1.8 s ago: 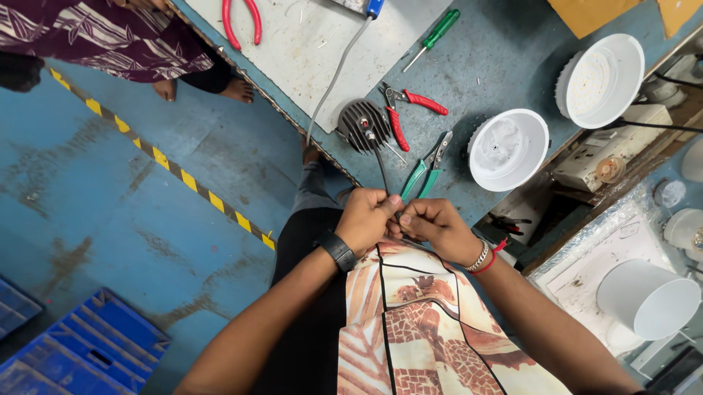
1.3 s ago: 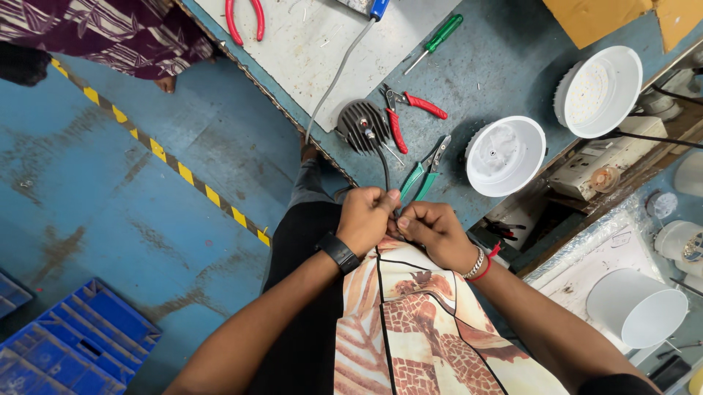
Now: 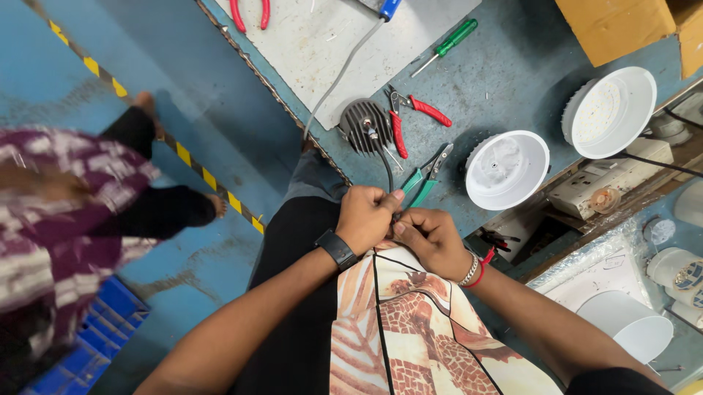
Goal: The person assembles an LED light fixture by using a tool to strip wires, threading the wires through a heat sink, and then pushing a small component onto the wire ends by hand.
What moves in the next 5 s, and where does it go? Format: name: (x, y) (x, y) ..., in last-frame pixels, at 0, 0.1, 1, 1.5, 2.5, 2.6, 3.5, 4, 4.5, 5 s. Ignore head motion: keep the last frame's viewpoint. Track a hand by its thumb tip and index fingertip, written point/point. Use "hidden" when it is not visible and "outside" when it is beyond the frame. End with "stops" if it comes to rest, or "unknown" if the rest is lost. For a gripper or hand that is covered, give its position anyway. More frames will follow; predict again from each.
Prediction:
black sheathed cable: (388, 170) (388, 171) (381, 156) (386, 156) (378, 154) (377, 155) (373, 156) (367, 161) (372, 159) (375, 156)
left hand: (401, 193)/(390, 215) (400, 193)/(391, 215) (394, 178)/(395, 196) (403, 174)/(407, 191) (394, 166)/(404, 189) (392, 165)/(404, 189) (391, 166)/(401, 185) (385, 166)/(396, 188) (392, 169)/(399, 191) (396, 168)/(403, 189)
right hand: (398, 226)/(399, 240) (397, 228)/(396, 241) (397, 220)/(396, 212) (416, 198)/(403, 201) (405, 196)/(396, 191) (407, 194)/(394, 190) (404, 196)/(399, 210) (403, 205)/(406, 219) (405, 197)/(401, 210) (402, 194)/(400, 194)

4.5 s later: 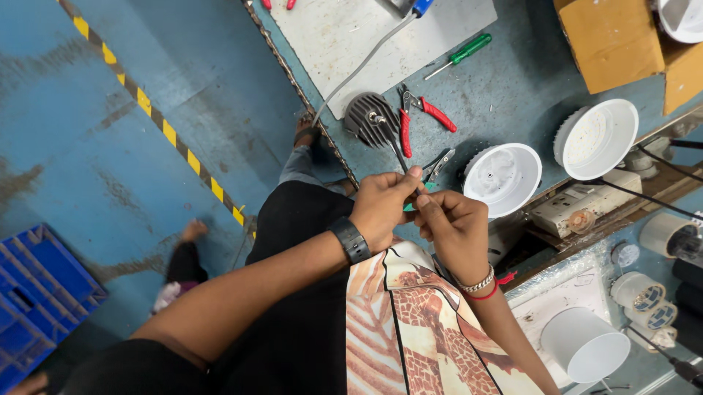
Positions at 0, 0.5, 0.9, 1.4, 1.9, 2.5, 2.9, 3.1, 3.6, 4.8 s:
black sheathed cable: (399, 157) (404, 155) (407, 156) (397, 159) (383, 150) (388, 147) (390, 145) (386, 145) (422, 170) hidden
left hand: (416, 170)/(418, 192) (423, 169)/(424, 190) (423, 174)/(423, 195) (414, 170)/(422, 193) (399, 159)/(411, 177) (409, 160)/(408, 183) (406, 158)/(410, 178) (407, 154)/(415, 177) (420, 170)/(433, 163) (415, 206)/(411, 199)
right hand: (425, 199)/(417, 210) (425, 195)/(420, 195) (423, 200)/(412, 200) (417, 206)/(418, 222) (413, 202)/(417, 199) (410, 192)/(396, 199) (408, 190)/(393, 192) (425, 184)/(416, 182) (445, 170)/(440, 165) (424, 196)/(410, 210)

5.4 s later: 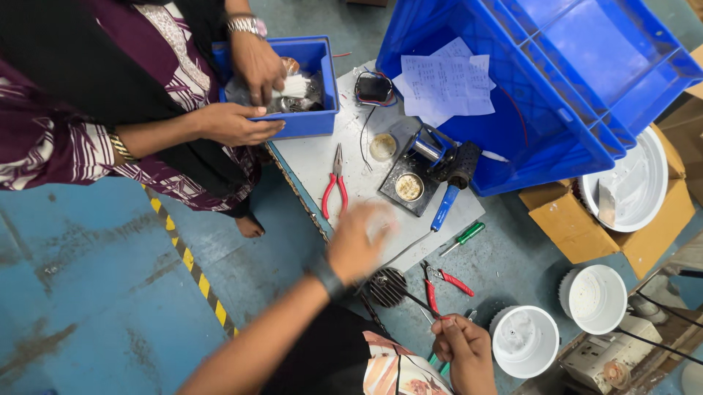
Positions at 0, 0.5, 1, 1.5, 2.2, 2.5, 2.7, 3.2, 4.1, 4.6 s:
black sheathed cable: (423, 305) (427, 300) (424, 293) (419, 290) (421, 290) (420, 289) (422, 289) (420, 285) hidden hidden
clear plastic bag of small parts: (294, 97) (294, 97) (294, 97) (294, 97) (299, 76) (298, 62) (293, 51) (276, 26) stops
left hand: (393, 229)/(390, 214) (286, 104)/(292, 101) (282, 87)/(280, 85) (289, 83)/(284, 75) (283, 64)/(290, 61) (275, 64)/(288, 60) (274, 62)/(291, 54) (270, 51)/(282, 46) (424, 314)/(431, 311) (428, 317)/(424, 312)
right hand: (449, 322)/(437, 332) (453, 318)/(439, 325) (454, 310)/(439, 315) (449, 309)/(435, 314) (450, 307)/(436, 312) (450, 307)/(438, 311) (452, 308)/(439, 312) (450, 303)/(437, 307) (432, 323)/(424, 332) (435, 321)/(427, 332)

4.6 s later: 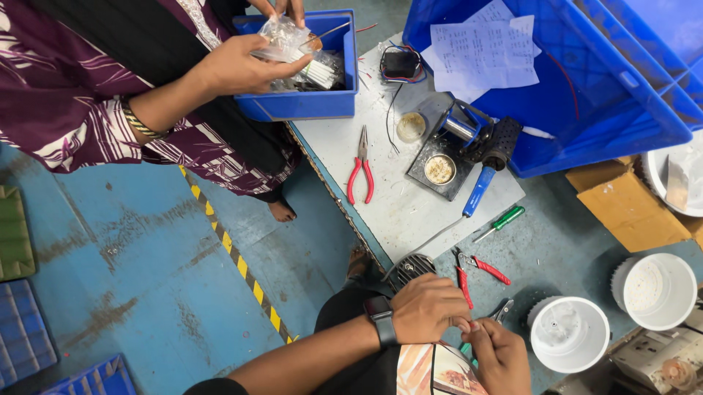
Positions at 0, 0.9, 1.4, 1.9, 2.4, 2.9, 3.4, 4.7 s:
black sheathed cable: hidden hidden hidden (462, 317) (484, 324) (477, 323) (473, 315) (470, 309)
left hand: (466, 328)/(462, 321) (465, 314)/(466, 312) (473, 322)/(474, 314) (465, 342)/(455, 330) (485, 347)/(484, 348) (507, 359)/(494, 365) (503, 347)/(495, 365) (483, 328)/(490, 346)
right hand: (474, 326)/(465, 336) (480, 326)/(466, 333) (482, 326)/(488, 310) (491, 339)/(492, 335) (528, 352)/(519, 352) (517, 372)/(512, 377) (501, 372)/(503, 384) (495, 361)/(494, 375)

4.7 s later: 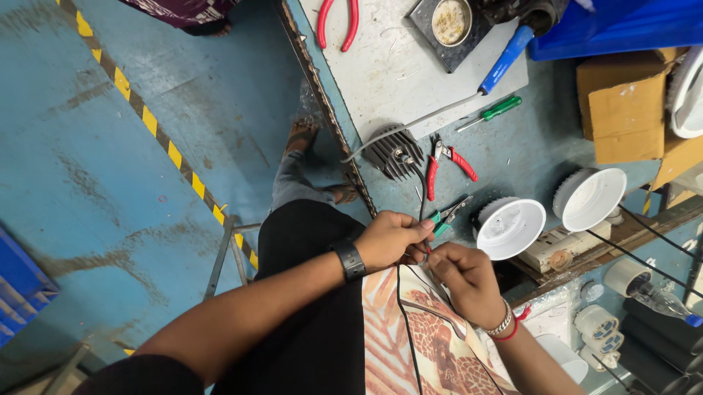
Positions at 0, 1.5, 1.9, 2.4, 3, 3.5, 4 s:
black sheathed cable: (423, 202) (420, 187) (410, 187) (415, 190) (423, 193) stops
left hand: (429, 223)/(430, 240) (432, 208)/(440, 226) (423, 202)/(430, 223) (433, 206)/(435, 227) (444, 215)/(436, 240) stops
right hand: (436, 259)/(431, 271) (439, 247)/(429, 260) (431, 248)/(422, 262) (436, 252)/(432, 237) (446, 243)/(435, 242) (452, 236)/(443, 252) (457, 241)/(447, 259)

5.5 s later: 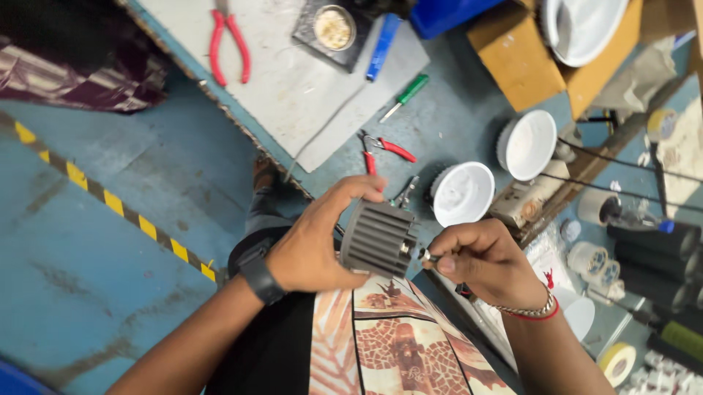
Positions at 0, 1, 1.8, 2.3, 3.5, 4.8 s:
dark grey finned heat sink: (379, 238) (423, 311) (427, 327) (429, 329) (425, 324) (413, 334)
black sheathed cable: (435, 259) (479, 318) (499, 356) (500, 362) (475, 335) hidden
left hand: (370, 267)/(378, 195) (414, 346)/(436, 271) (437, 372)/(447, 296) (438, 369)/(451, 291) (424, 359)/(444, 281) (443, 340)/(438, 299)
right hand: (445, 264)/(432, 258) (465, 319)/(472, 308) (492, 362)/(513, 347) (496, 369)/(518, 352) (466, 339)/(476, 327) (440, 347)/(445, 323)

